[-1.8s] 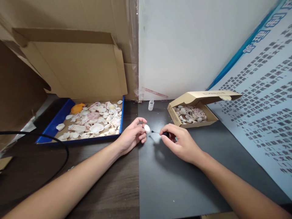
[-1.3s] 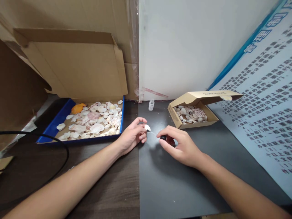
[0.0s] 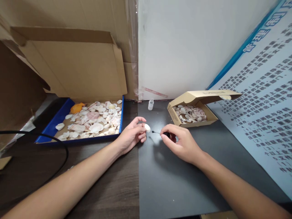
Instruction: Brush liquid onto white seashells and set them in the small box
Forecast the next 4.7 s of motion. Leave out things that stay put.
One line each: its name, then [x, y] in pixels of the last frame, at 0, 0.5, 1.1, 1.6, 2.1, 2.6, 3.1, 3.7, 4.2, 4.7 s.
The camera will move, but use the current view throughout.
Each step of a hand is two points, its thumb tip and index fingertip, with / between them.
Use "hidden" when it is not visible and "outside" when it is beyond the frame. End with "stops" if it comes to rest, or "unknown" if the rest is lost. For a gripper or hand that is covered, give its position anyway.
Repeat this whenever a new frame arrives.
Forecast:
small white seashell: [147, 128] [148, 128] [151, 132] [152, 135] [152, 135] [152, 135] [150, 133] [150, 134] stops
left hand: [149, 129]/[145, 122] [149, 133]/[146, 123] [153, 136]/[149, 127] [154, 137]/[152, 129] [153, 138]/[152, 130] [152, 138]/[151, 128] [150, 136]/[149, 127] [152, 137]/[151, 129] [151, 139]/[152, 130] [151, 139]/[153, 131]
right hand: [163, 136]/[161, 138] [162, 135]/[160, 136] [165, 131]/[163, 135] [164, 132]/[163, 136] [163, 135]/[161, 138] [164, 133]/[167, 131] [164, 133]/[167, 130] [163, 134]/[166, 131] [162, 136]/[165, 133] [162, 136]/[164, 134]

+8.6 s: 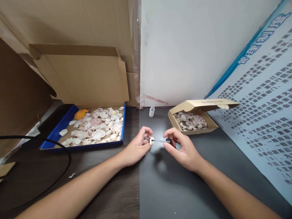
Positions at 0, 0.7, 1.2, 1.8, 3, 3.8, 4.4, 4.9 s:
left hand: [153, 143]/[152, 135] [153, 145]/[152, 136] [153, 144]/[152, 136] [147, 140]/[148, 131] [152, 141]/[150, 134] [153, 145]/[152, 136] stops

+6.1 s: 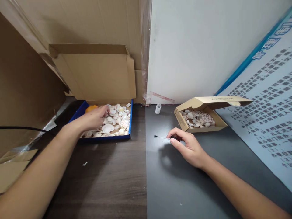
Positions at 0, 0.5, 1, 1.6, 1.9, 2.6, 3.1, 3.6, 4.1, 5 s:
small white seashell: hidden hidden hidden [104, 114] [117, 113] hidden hidden hidden hidden hidden

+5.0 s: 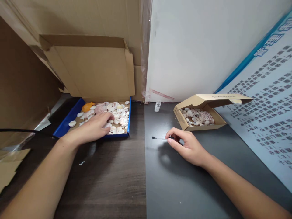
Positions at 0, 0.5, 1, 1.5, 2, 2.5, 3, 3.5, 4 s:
left hand: [109, 127]/[112, 122] [108, 130]/[109, 125] [106, 114]/[106, 114] [110, 120]/[111, 122] [119, 123]/[118, 122] [119, 120]/[118, 121] [119, 119]/[119, 121] [122, 119]/[120, 122] [121, 118]/[117, 123]

